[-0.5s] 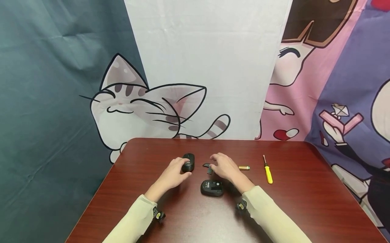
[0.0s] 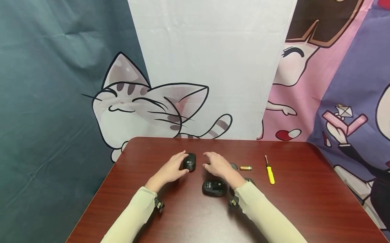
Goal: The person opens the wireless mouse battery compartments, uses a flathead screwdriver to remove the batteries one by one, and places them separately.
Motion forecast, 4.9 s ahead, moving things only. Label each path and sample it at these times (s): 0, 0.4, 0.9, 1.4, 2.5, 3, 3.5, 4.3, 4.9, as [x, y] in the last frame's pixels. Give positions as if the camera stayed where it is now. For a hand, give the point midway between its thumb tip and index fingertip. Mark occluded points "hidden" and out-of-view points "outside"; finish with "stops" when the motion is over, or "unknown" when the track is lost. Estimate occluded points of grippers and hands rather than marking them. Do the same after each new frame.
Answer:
black wireless mouse: [190, 162] [190, 162] [189, 162] [189, 163] [187, 160] [191, 157] [207, 172] [223, 194] [225, 200]
black curved battery cover: hidden hidden hidden hidden hidden hidden [207, 161] [225, 181] [227, 187]
left hand: [188, 163] [187, 163] [186, 164] [187, 164] [186, 161] [190, 158] [204, 165] [220, 184] [221, 189]
right hand: [203, 160] [198, 160] [193, 163] [192, 164] [189, 160] [192, 159] [209, 168] [225, 188] [227, 194]

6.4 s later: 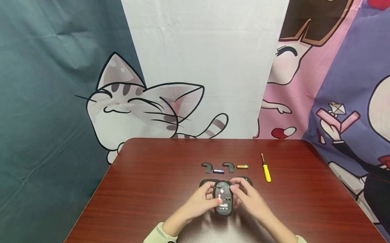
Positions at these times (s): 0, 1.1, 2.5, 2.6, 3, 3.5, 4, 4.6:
black wireless mouse: [223, 198] [224, 199] [219, 198] [218, 198] [215, 197] [213, 197] [208, 196] [200, 196]
black curved battery cover: [225, 185] [225, 185] [219, 173] [218, 171] [211, 164] [204, 159] [197, 160] [191, 162]
black and silver battery: hidden hidden [222, 193] [222, 193] [219, 193] [216, 192] [212, 192] [204, 191]
left hand: [222, 195] [223, 195] [218, 195] [217, 195] [214, 194] [211, 193] [206, 193] [199, 192]
right hand: [230, 186] [229, 188] [224, 180] [222, 176] [215, 169] [207, 164] [199, 163] [193, 165]

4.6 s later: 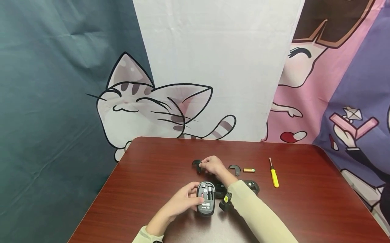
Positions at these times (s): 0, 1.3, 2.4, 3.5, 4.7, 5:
black wireless mouse: [206, 198] [202, 198] [208, 195] [218, 190] [228, 186] [230, 185]
black and silver battery: [210, 194] [207, 193] [212, 190] [223, 186] [233, 185] [236, 184]
left hand: [205, 195] [201, 194] [207, 191] [217, 187] [228, 182] [230, 185]
right hand: [199, 167] [195, 169] [209, 163] [248, 162] [275, 171] [277, 174]

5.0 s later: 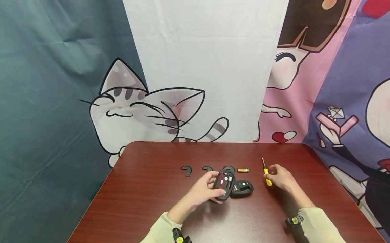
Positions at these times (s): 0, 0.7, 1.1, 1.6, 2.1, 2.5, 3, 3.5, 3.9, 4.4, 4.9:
black wireless mouse: [224, 185] [225, 183] [224, 183] [223, 180] [222, 179] [222, 179] [223, 179] [223, 176] stops
yellow-handled screwdriver: [266, 173] [266, 173] [267, 172] [269, 165] [267, 160] [266, 161] [266, 162] [267, 166] [266, 171] [261, 175] [256, 179]
left hand: [224, 184] [224, 183] [223, 181] [222, 178] [220, 175] [220, 176] [221, 176] [220, 174] [222, 173] stops
right hand: [269, 173] [268, 176] [268, 179] [273, 170] [270, 160] [269, 160] [269, 161] [270, 163] [267, 168] [261, 173] [252, 179]

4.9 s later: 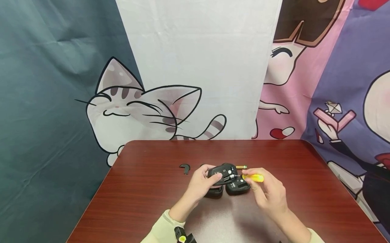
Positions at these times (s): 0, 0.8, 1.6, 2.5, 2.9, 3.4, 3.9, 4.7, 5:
black wireless mouse: [222, 174] [219, 173] [217, 174] [219, 177] [219, 176] [216, 177] [216, 178] stops
yellow-handled screwdriver: [247, 177] [255, 171] [251, 171] [253, 166] [256, 164] [258, 162] [264, 163] [269, 169] [268, 173]
black and silver battery: [228, 178] [225, 176] [222, 178] [224, 180] [224, 179] [221, 179] [221, 180] stops
left hand: [220, 173] [218, 171] [215, 172] [217, 174] [217, 174] [215, 175] [214, 175] stops
right hand: [247, 176] [260, 168] [260, 167] [263, 161] [264, 159] [262, 164] [267, 169] [273, 175] [271, 179]

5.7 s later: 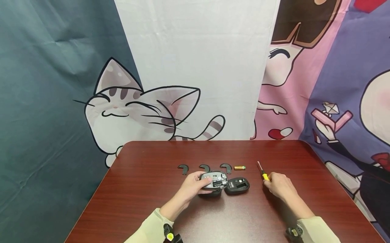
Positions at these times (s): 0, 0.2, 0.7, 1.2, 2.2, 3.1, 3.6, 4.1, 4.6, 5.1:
right hand: [268, 184] [267, 184] [265, 184] [263, 182] [258, 172] [244, 175] [237, 180] [234, 182] [230, 185] [228, 187]

